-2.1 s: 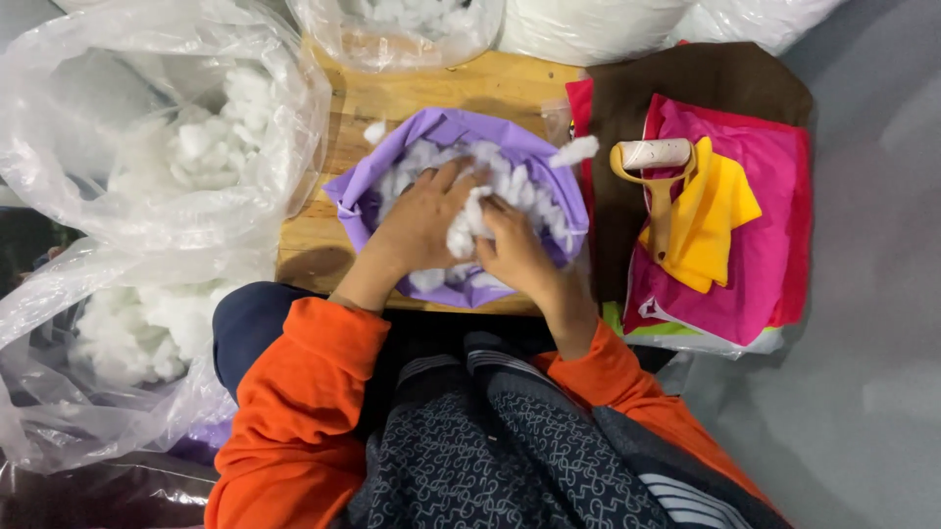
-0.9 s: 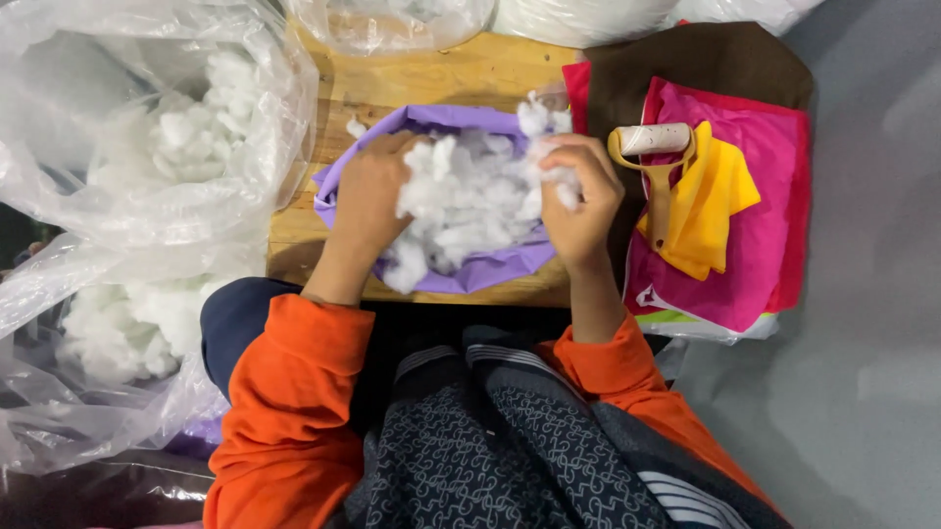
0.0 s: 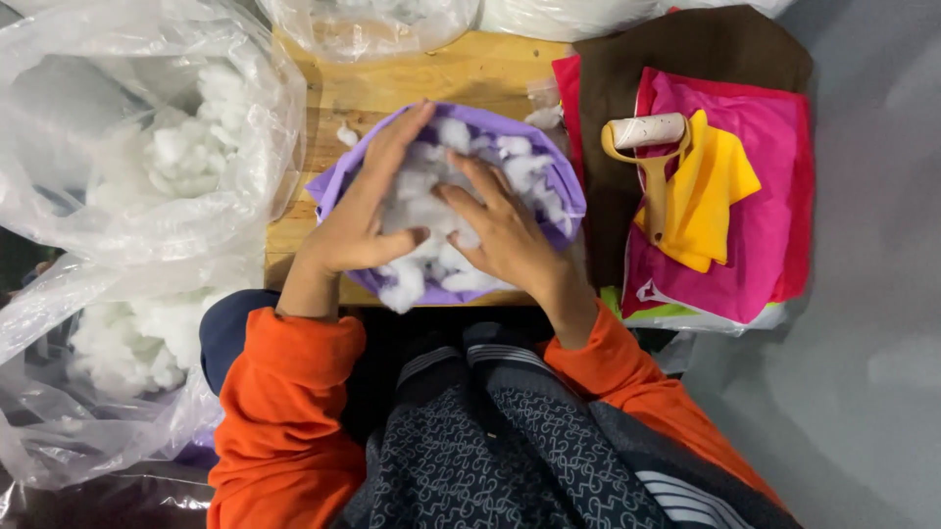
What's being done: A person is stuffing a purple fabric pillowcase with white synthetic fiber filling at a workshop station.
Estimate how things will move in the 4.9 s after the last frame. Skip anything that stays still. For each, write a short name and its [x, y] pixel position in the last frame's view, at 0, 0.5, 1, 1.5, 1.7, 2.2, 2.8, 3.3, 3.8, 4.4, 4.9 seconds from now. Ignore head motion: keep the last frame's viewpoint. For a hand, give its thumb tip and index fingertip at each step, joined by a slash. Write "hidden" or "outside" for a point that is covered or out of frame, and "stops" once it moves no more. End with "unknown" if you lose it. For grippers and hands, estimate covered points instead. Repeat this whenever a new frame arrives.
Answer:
purple fabric pillowcase: [448, 203] [448, 203] [448, 203] [448, 203] [448, 203] [448, 203] [452, 219] [468, 199] [471, 226] [555, 274] [585, 302]
mass of white fiber filling: [456, 213] [456, 216] [449, 215] [435, 206] [435, 206] [435, 206] [449, 218] [465, 203] [469, 227] [544, 277] [540, 318]
left hand: [428, 235]/[429, 113] [436, 243]/[450, 207] [436, 238]/[450, 180] [310, 91]/[318, 64] [366, 144]/[376, 109] [320, 97]/[324, 93] [329, 204]/[290, 177] [361, 211]/[364, 213] [321, 219]/[339, 211] [331, 285]/[374, 268] [358, 353]/[398, 293]
right hand: [449, 229]/[441, 188] [502, 250]/[484, 233] [468, 244]/[460, 198] [556, 121]/[534, 92] [552, 135]/[540, 125] [503, 192]/[511, 146] [581, 194]/[555, 190] [571, 193]/[571, 186] [563, 201]/[557, 194] [697, 247]/[692, 252] [757, 218]/[742, 220]

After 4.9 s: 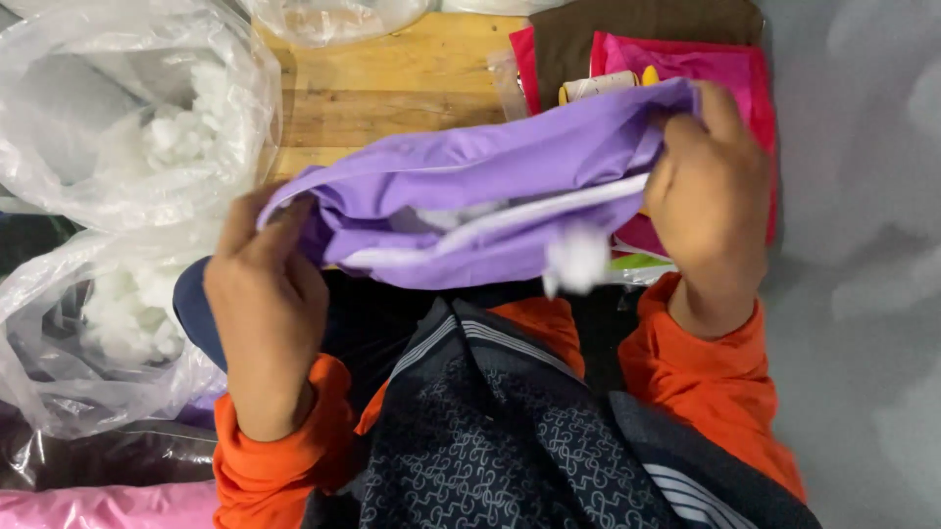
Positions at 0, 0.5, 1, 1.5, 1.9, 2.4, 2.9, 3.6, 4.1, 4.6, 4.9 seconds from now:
purple fabric pillowcase: [478, 194] [441, 155] [436, 110] [421, 146] [431, 156] [422, 160] [421, 153] [418, 156] [420, 164] [412, 144] [422, 169]
left hand: [296, 255]/[330, 205] [222, 159]/[228, 103] [174, 169]/[206, 179] [460, 276]/[474, 221] [436, 232]/[443, 213] [448, 239]/[411, 193] [429, 242]/[420, 203] [431, 236]/[409, 192] [428, 237]/[410, 191] [409, 173]/[416, 108] [405, 121]/[381, 78]
right hand: [651, 132]/[642, 138] [624, 126]/[685, 76] [680, 126]/[682, 134] [538, 255]/[530, 248] [531, 238]/[527, 200] [396, 127]/[396, 84] [316, 135]/[304, 90] [431, 95]/[441, 49] [414, 115]/[419, 64] [428, 69]/[419, 20] [423, 113]/[425, 76]

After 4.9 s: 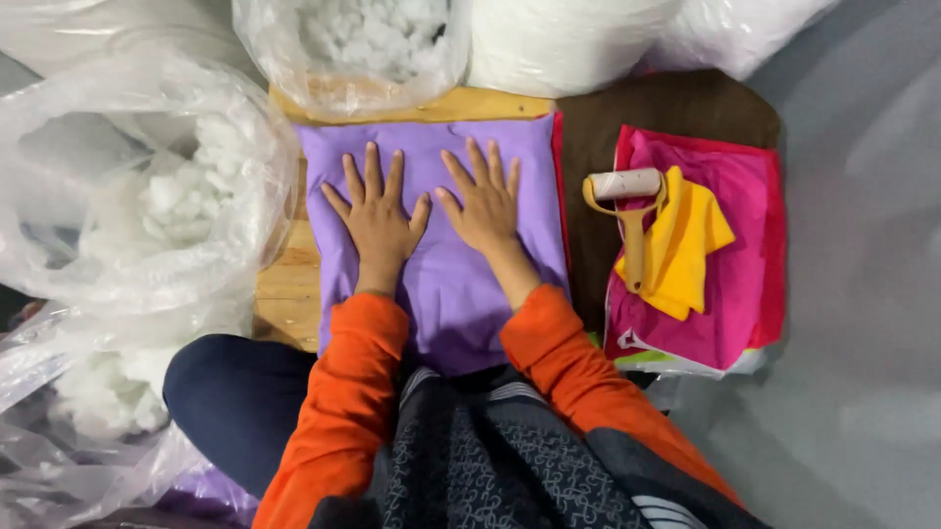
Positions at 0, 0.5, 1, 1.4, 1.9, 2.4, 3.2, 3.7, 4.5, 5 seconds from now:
purple fabric pillowcase: [438, 240] [440, 235] [443, 231] [429, 256] [597, 281] [456, 236] [434, 227] [438, 219] [442, 236] [437, 224]
left hand: [424, 190]/[401, 145] [441, 241]/[418, 194] [377, 354]/[307, 303] [280, 347]/[273, 300] [406, 432]/[399, 368] [494, 374]/[476, 359] [496, 320]/[486, 273] [439, 174]/[435, 131] [452, 185]/[423, 141] [439, 158]/[417, 120]
right hand: [443, 181]/[448, 143] [462, 223]/[462, 184] [550, 298]/[569, 260] [568, 331]/[572, 281] [849, 123]/[854, 68] [354, 341]/[337, 332] [456, 186]/[460, 141] [464, 157]/[464, 124] [488, 190]/[499, 157] [439, 168]/[441, 134]

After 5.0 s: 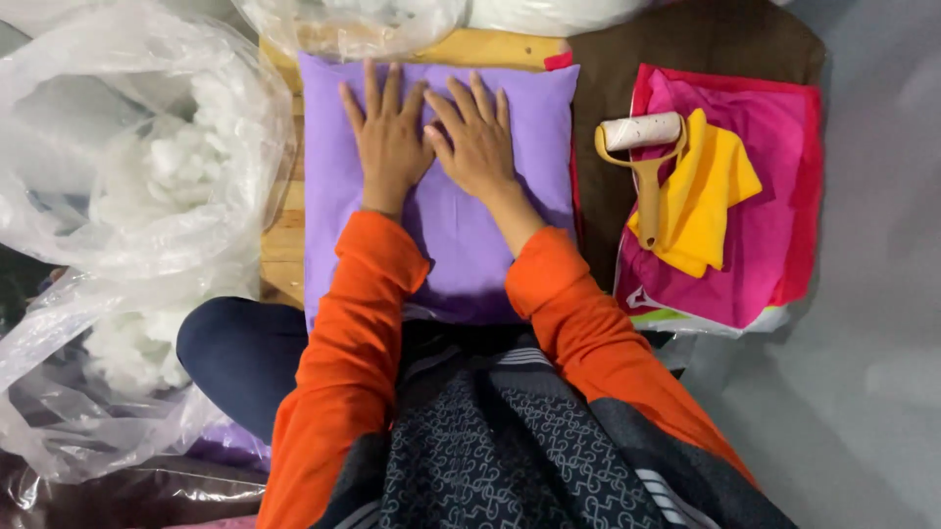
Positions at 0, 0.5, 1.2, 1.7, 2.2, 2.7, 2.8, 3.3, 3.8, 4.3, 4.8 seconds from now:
purple fabric pillowcase: [438, 191] [444, 201] [438, 196] [450, 230] [448, 228] [514, 260] [478, 238] [469, 210] [469, 259] [473, 238] [468, 221]
mass of white fiber filling: hidden hidden hidden hidden hidden [509, 320] [490, 274] [475, 228] [472, 260] [463, 222] [471, 230]
left hand: [435, 120]/[411, 79] [369, 103]/[318, 78] [378, 320]/[375, 317] [201, 333]/[247, 319] [179, 252]/[125, 116] [366, 316]/[392, 229] [259, 279]/[272, 177] [295, 215]/[247, 154] [376, 270]/[339, 235] [288, 233]/[295, 194] [276, 220]/[298, 182]
right hand: [436, 131]/[437, 93] [492, 189]/[496, 149] [491, 310]/[488, 307] [669, 275]/[670, 263] [716, 188]/[676, 174] [693, 192]/[602, 171] [744, 175]/[691, 159] [611, 173]/[576, 174] [594, 231]/[617, 205] [656, 204]/[665, 160] [642, 174]/[648, 140]

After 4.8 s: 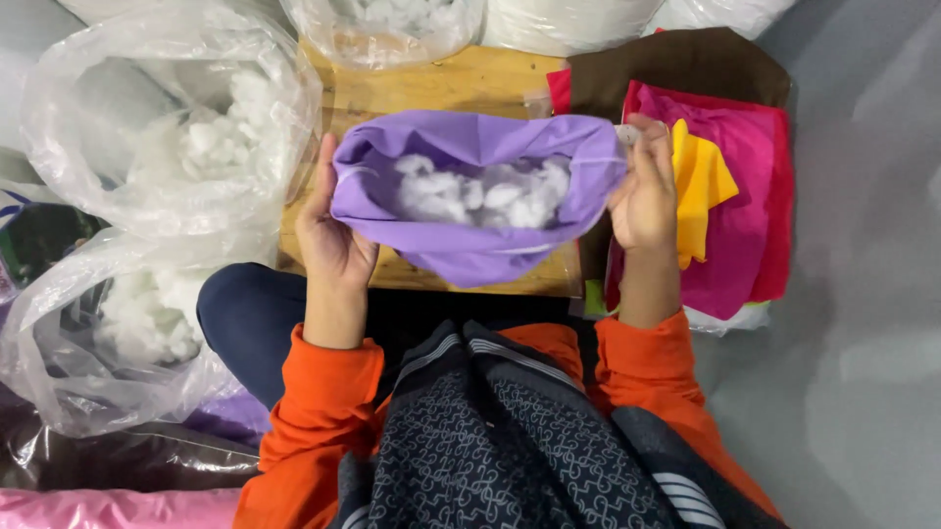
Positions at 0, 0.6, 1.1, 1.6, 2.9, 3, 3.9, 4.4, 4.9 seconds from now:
purple fabric pillowcase: [478, 194] [460, 191] [478, 187] [484, 187] [437, 150] [441, 161] [429, 187] [435, 179] [440, 206]
mass of white fiber filling: [482, 193] [455, 185] [503, 185] [507, 190] [451, 156] [453, 162] [433, 178] [425, 179] [445, 214]
left hand: [312, 169]/[333, 141] [365, 238]/[344, 191] [402, 239]/[384, 179] [462, 174]/[468, 175] [399, 192]/[393, 221] [411, 197]/[410, 208] [395, 212]/[405, 179] [394, 230]/[389, 173] [415, 236]/[407, 188]
right hand: [633, 151]/[638, 123] [462, 175]/[467, 169] [454, 205]/[457, 196] [524, 202]/[511, 145] [524, 192]/[525, 202] [523, 198]/[527, 215] [458, 201]/[458, 192] [483, 210]/[455, 184] [505, 247]/[470, 206]

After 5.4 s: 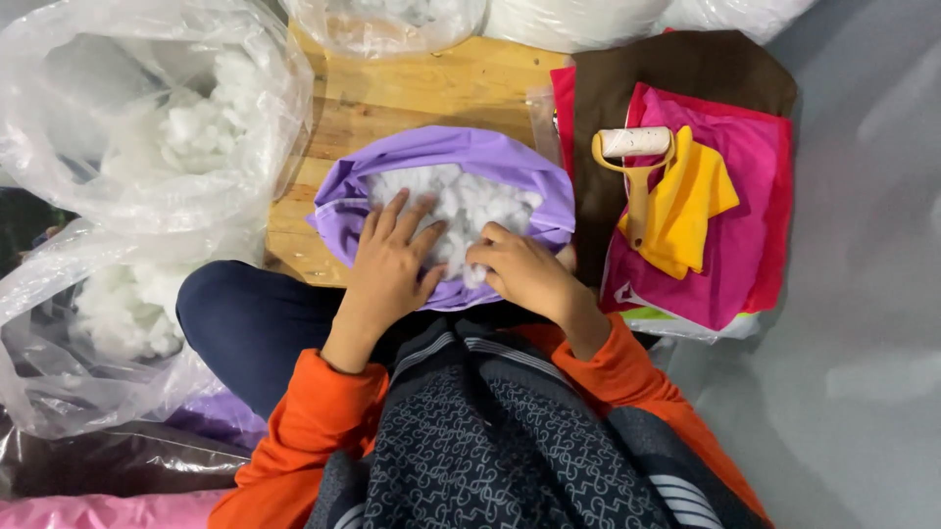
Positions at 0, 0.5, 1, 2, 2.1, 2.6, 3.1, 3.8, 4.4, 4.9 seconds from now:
purple fabric pillowcase: [445, 215] [452, 221] [466, 204] [480, 165] stops
mass of white fiber filling: [456, 213] [443, 224] [463, 204] [468, 164] stops
clump of white fiber filling: hidden hidden hidden hidden hidden hidden hidden [173, 301] [1, 308] [97, 217]
left hand: [441, 271]/[445, 228] [379, 211]/[359, 199] [313, 154]/[312, 133] [418, 195]/[425, 142] [378, 172]/[372, 132] [140, 327]/[104, 311] [222, 285]/[108, 291] [213, 312]/[139, 292] [61, 312]/outside outside
right hand: [493, 285]/[474, 267] [491, 211]/[479, 187] [611, 165]/[617, 120] [463, 209]/[460, 178] [417, 249]/[411, 234] [136, 338]/[117, 336] [136, 335]/[83, 281] [231, 312]/[210, 299] [39, 342]/[23, 309] [183, 269]/[135, 215]

